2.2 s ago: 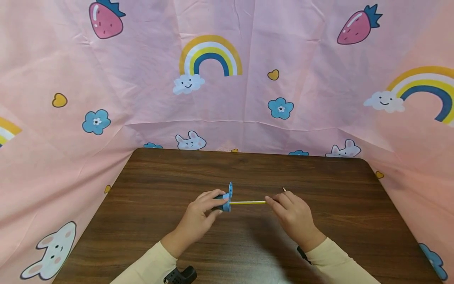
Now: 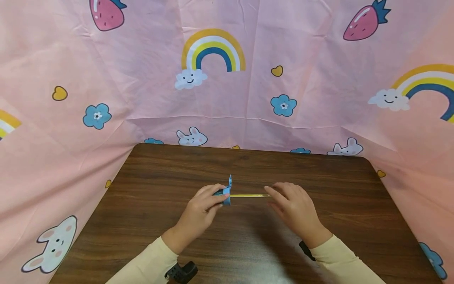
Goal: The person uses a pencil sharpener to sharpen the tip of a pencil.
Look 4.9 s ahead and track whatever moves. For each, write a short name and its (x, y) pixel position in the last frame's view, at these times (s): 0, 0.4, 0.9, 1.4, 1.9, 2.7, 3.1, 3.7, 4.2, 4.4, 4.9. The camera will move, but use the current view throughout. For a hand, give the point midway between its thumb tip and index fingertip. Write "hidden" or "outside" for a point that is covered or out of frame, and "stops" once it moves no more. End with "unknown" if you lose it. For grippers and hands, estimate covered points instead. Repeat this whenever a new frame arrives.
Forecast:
yellow pencil: (253, 196) (254, 198) (255, 204) (253, 198) (255, 207) (252, 200) (253, 207) (250, 197) (253, 200) (254, 209) (252, 200)
right hand: (258, 194) (261, 195) (260, 208) (261, 195) (258, 211) (262, 196) (258, 211) (261, 196) (259, 200) (259, 211) (255, 197)

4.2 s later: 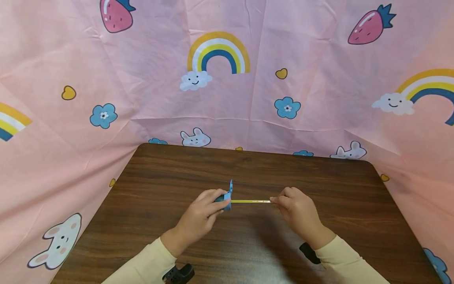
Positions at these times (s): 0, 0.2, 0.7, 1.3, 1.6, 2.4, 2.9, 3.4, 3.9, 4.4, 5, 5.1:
yellow pencil: (256, 201) (257, 209) (256, 200) (257, 208) (258, 208) (258, 205) (258, 211) (256, 201) (258, 208) (256, 202) (255, 204) (256, 211)
right hand: (262, 201) (262, 212) (259, 198) (260, 211) (261, 211) (263, 202) (261, 216) (265, 199) (261, 213) (260, 204) (262, 208) (262, 215)

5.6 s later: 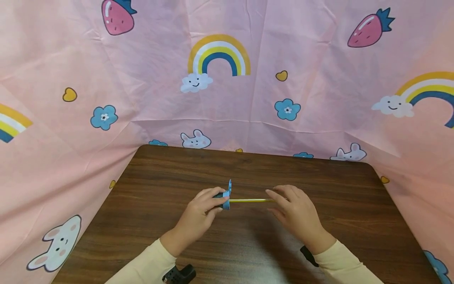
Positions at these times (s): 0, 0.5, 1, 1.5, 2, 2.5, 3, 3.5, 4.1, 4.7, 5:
yellow pencil: (254, 200) (256, 204) (257, 201) (258, 203) (258, 209) (257, 199) (257, 207) (258, 203) (257, 204) (258, 209) (254, 202)
right hand: (259, 199) (263, 201) (263, 203) (266, 200) (262, 214) (266, 198) (263, 211) (261, 204) (264, 200) (260, 213) (258, 199)

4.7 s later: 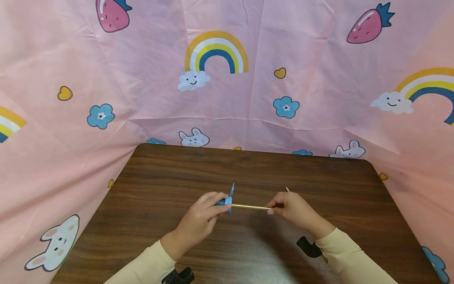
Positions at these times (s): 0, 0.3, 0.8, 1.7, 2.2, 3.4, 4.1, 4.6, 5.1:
right hand: (259, 211) (256, 197) (261, 200) (258, 205) (261, 208) (262, 201) (259, 199) (261, 204) (261, 215)

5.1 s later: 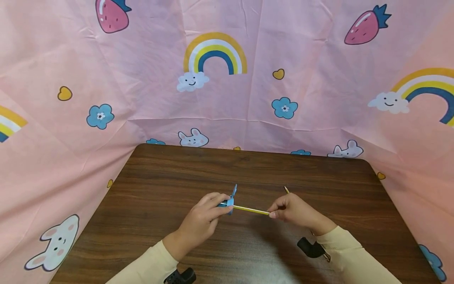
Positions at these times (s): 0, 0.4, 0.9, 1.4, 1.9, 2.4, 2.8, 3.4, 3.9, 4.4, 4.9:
blue pencil sharpener: (228, 204) (223, 198) (225, 202) (228, 202) (227, 200) (218, 194) (219, 195) (223, 196) (224, 195) (225, 196) (228, 197)
yellow pencil: (258, 211) (252, 197) (255, 203) (257, 206) (257, 204) (269, 198) (277, 197) (287, 192) (295, 193) (305, 195) (314, 201)
left hand: (220, 208) (218, 201) (220, 205) (222, 207) (219, 204) (212, 199) (214, 199) (219, 199) (220, 199) (221, 199) (224, 200)
right hand: (260, 214) (257, 197) (259, 203) (261, 208) (265, 206) (272, 205) (277, 204) (285, 203) (293, 204) (302, 204) (311, 209)

